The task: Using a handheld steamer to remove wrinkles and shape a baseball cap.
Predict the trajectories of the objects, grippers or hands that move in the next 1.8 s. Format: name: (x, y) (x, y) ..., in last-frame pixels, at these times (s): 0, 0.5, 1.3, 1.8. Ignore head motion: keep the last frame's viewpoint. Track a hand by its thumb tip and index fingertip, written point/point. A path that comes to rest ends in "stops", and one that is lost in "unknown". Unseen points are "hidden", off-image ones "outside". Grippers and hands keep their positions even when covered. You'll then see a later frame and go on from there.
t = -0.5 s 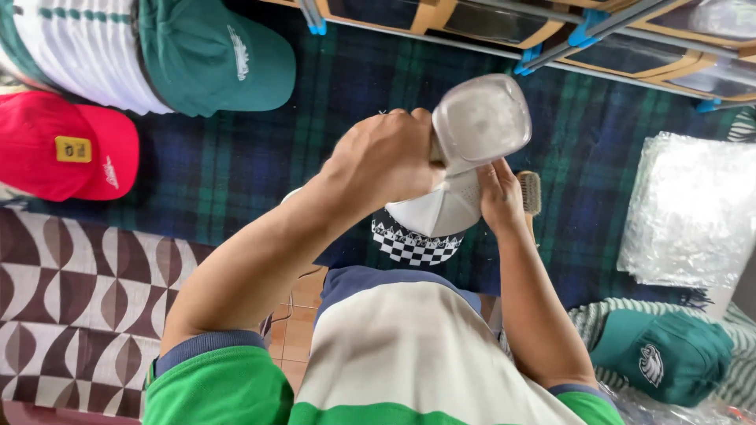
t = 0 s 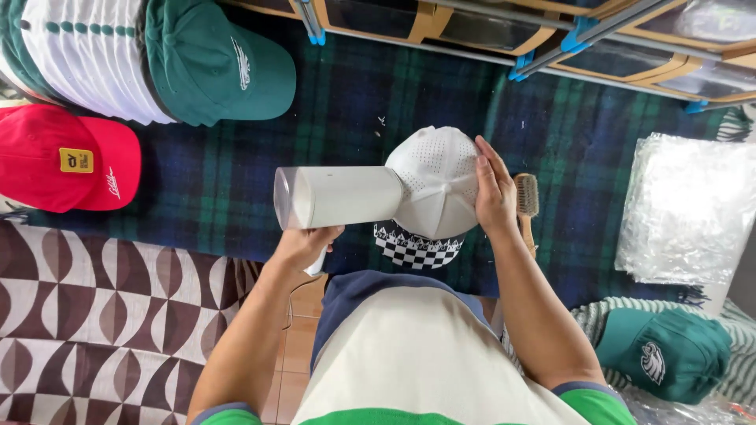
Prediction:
white handheld steamer: (334, 201) (315, 188) (283, 178) (286, 181)
left hand: (346, 222)/(342, 224) (324, 207)/(318, 208) (298, 205)/(276, 184) (387, 167)/(389, 153)
right hand: (482, 157)/(480, 139) (481, 159)/(476, 142) (479, 154)/(476, 139) (491, 180)/(487, 161)

